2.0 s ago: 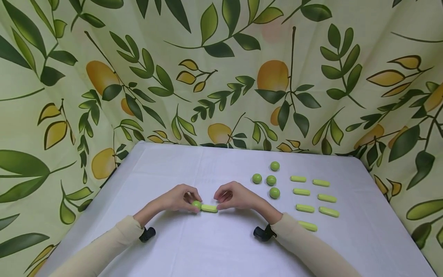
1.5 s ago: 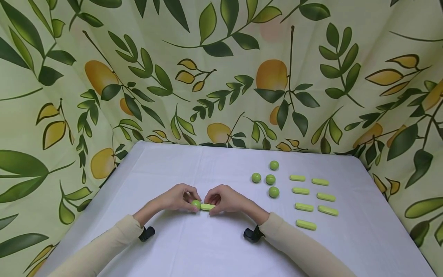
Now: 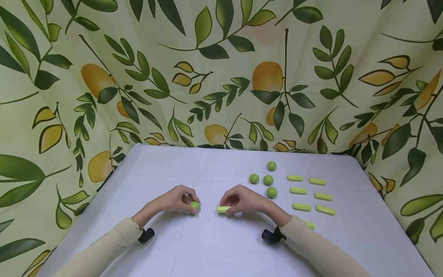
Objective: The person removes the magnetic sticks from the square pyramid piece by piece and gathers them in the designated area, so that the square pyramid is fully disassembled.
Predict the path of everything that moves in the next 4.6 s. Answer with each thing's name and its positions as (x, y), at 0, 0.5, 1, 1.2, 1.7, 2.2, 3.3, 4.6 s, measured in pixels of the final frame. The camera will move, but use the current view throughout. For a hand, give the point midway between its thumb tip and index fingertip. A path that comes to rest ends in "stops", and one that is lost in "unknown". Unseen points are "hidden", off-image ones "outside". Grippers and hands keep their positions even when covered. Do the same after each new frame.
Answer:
light green magnetic stick: (225, 209) (243, 203) (271, 197) (281, 198) (309, 210) (325, 225) (326, 226) hidden
green magnetic ball: (195, 206) (195, 206) (195, 207) (195, 206) (195, 206) (195, 206) (206, 200) (251, 190)
left hand: (198, 211) (198, 211) (198, 211) (198, 211) (198, 211) (198, 211) (210, 204) (255, 191)
right hand: (226, 213) (245, 206) (272, 201) (285, 202) (311, 213) (327, 229) (329, 231) unknown

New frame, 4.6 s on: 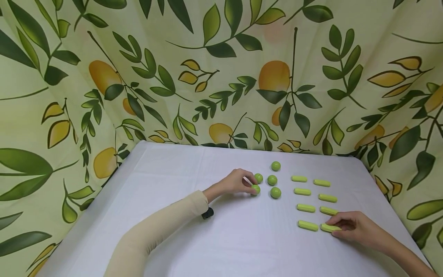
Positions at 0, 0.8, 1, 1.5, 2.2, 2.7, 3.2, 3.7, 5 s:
left hand: (259, 191) (265, 192) (265, 193) (263, 190) (220, 198) (204, 199) (188, 196) (195, 197) (255, 214)

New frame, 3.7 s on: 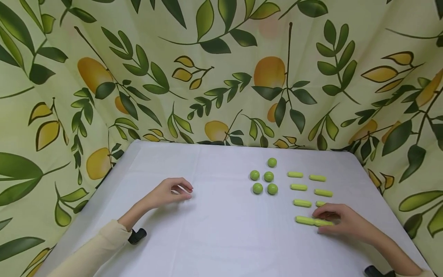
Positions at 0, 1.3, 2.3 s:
left hand: (192, 196) (252, 211) (230, 206)

